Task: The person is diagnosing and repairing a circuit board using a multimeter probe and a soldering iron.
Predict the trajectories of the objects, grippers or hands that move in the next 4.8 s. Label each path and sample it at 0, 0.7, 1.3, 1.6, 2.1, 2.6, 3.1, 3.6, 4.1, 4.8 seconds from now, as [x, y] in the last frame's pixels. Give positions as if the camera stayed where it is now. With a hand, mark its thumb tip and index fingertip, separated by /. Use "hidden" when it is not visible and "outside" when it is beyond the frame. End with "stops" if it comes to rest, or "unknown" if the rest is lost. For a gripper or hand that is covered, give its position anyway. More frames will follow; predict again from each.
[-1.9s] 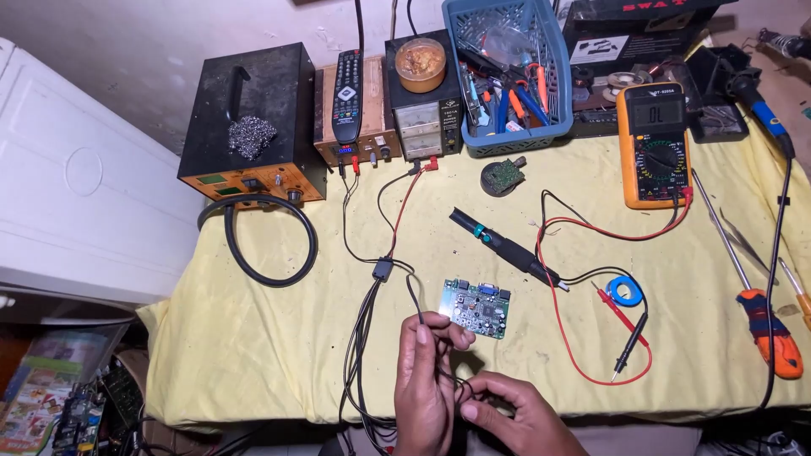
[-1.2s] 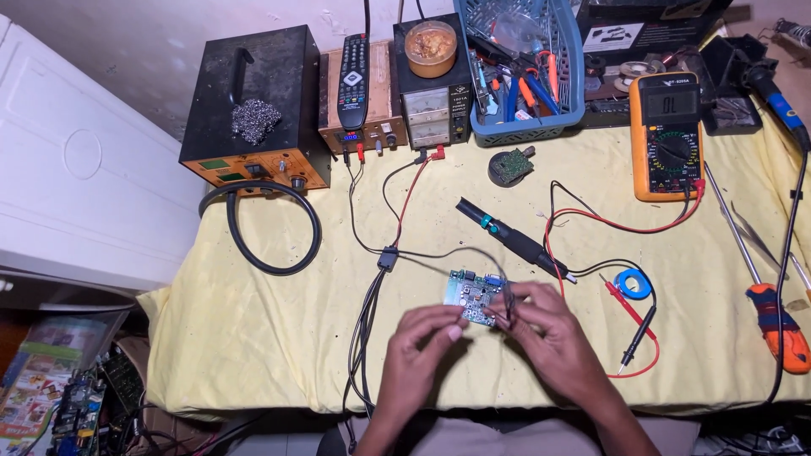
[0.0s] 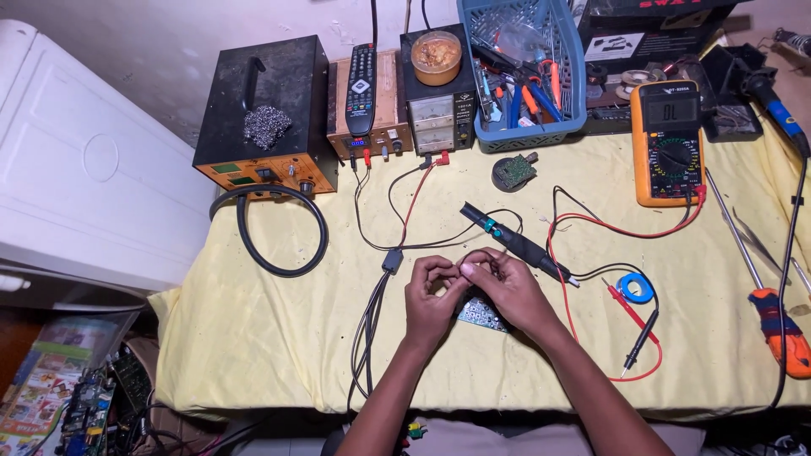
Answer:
green circuit board: [480, 312] [480, 312] [480, 312] [480, 312] [489, 302] [484, 306] [449, 266] [442, 265] [450, 267] [454, 274]
red alligator clip lead: hidden hidden [450, 269] [462, 263] [469, 235] [457, 242] [470, 241] hidden hidden hidden
black alligator clip lead: [488, 261] [472, 282] [494, 274] [496, 259] [489, 252] [487, 256] [493, 255] [490, 251] [495, 251] [491, 262]
left hand: [467, 277]/[449, 263] [468, 273]/[462, 260] [465, 269]/[459, 257] [472, 273]/[453, 246] [505, 312]/[459, 271] [495, 316]/[459, 275] [461, 273]/[449, 247] [460, 267]/[440, 224] [466, 272]/[456, 232] [468, 281]/[461, 235]
right hand: [466, 267]/[457, 256] [483, 281]/[476, 272] [504, 274]/[502, 255] [495, 261]/[489, 250] [494, 248]/[490, 245] [488, 265]/[485, 251] [492, 260]/[488, 245] [491, 261]/[486, 250] [498, 255]/[493, 246] [495, 260]/[490, 260]

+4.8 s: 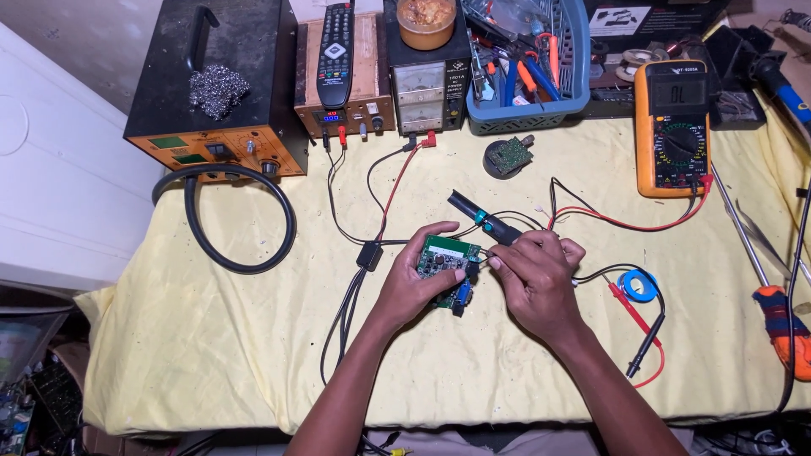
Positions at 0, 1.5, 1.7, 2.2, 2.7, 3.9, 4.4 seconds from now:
green circuit board: [447, 272] [448, 275] [452, 277] [447, 278] [447, 272] [445, 258] [433, 241]
red alligator clip lead: hidden hidden hidden [465, 231] [490, 191] [515, 212] [477, 231]
left hand: [460, 279]/[453, 225] [459, 286]/[457, 238] [463, 284]/[463, 235] [460, 286]/[461, 237] [464, 276]/[453, 223] [456, 269]/[440, 239] [446, 259]/[442, 259]
right hand: [492, 255]/[486, 255] [539, 243]/[518, 230] [494, 244]/[492, 257] [494, 223]/[482, 231] [511, 201]/[488, 187] [512, 215]/[507, 199] [487, 250]/[480, 250]

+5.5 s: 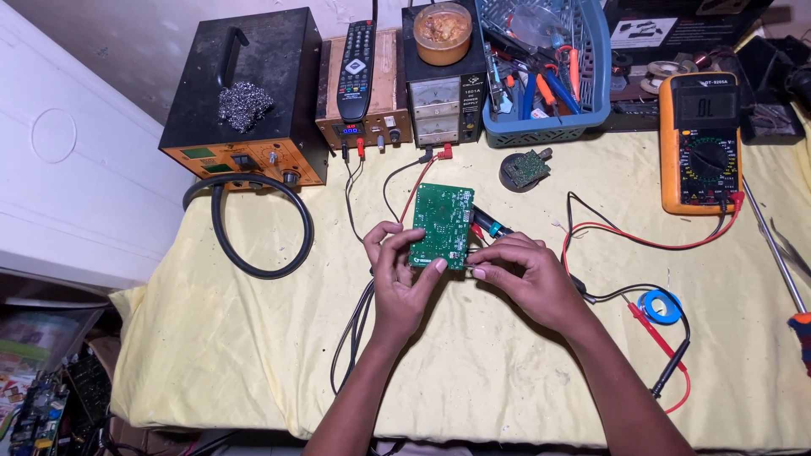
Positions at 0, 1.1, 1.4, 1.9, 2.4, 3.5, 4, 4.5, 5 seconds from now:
red alligator clip lead: [476, 232] [485, 222] [483, 221] [481, 212] [466, 255] [464, 263] [463, 265] [468, 263] [454, 268]
left hand: [440, 260]/[420, 237] [445, 256]/[437, 236] [447, 257]/[437, 237] [446, 258]/[431, 236] [445, 256]/[431, 235] [444, 262]/[434, 238] [450, 261]/[438, 237] [446, 258]/[438, 236] [440, 256]/[430, 233]
right hand: [475, 272]/[468, 261] [479, 259]/[478, 250] [480, 260]/[476, 251] [499, 239]/[486, 220] [488, 256]/[470, 248] [466, 268]/[467, 271] [464, 270]/[469, 272] [474, 264]/[473, 261] [467, 269]/[460, 265]

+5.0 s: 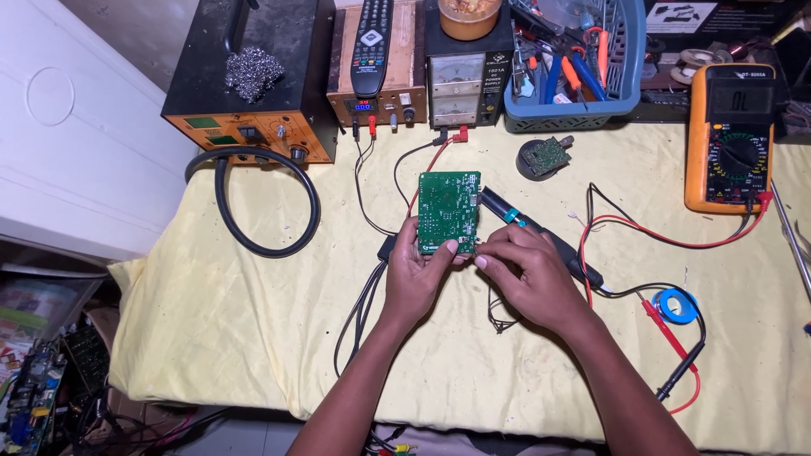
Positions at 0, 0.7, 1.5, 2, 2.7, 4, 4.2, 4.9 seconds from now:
green circuit board: [449, 213] [437, 209] [414, 214] [422, 221] [438, 223] [433, 214] stops
left hand: [453, 245]/[443, 221] [449, 238]/[434, 221] [420, 249]/[424, 234] [431, 252]/[428, 208] [440, 249]/[430, 220] [437, 239]/[426, 222] stops
right hand: [481, 260]/[473, 255] [478, 256]/[469, 256] [461, 269]/[456, 266] [465, 264]/[462, 261] [474, 259]/[469, 256] [474, 253]/[468, 246] [502, 235]/[488, 223] [477, 250]/[472, 246]

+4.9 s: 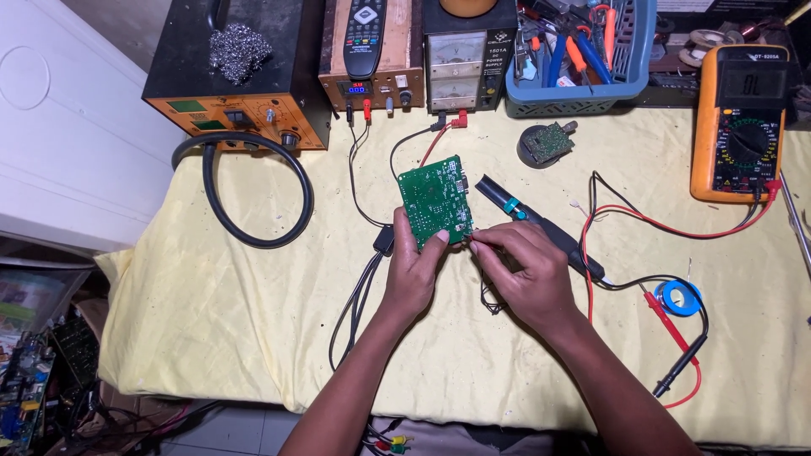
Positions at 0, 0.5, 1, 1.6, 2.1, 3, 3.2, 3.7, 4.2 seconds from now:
left hand: [439, 229]/[431, 212] [440, 229]/[431, 212] [439, 232]/[433, 214] [442, 234]/[436, 213] [443, 234]/[437, 214] [430, 220]/[435, 192] stops

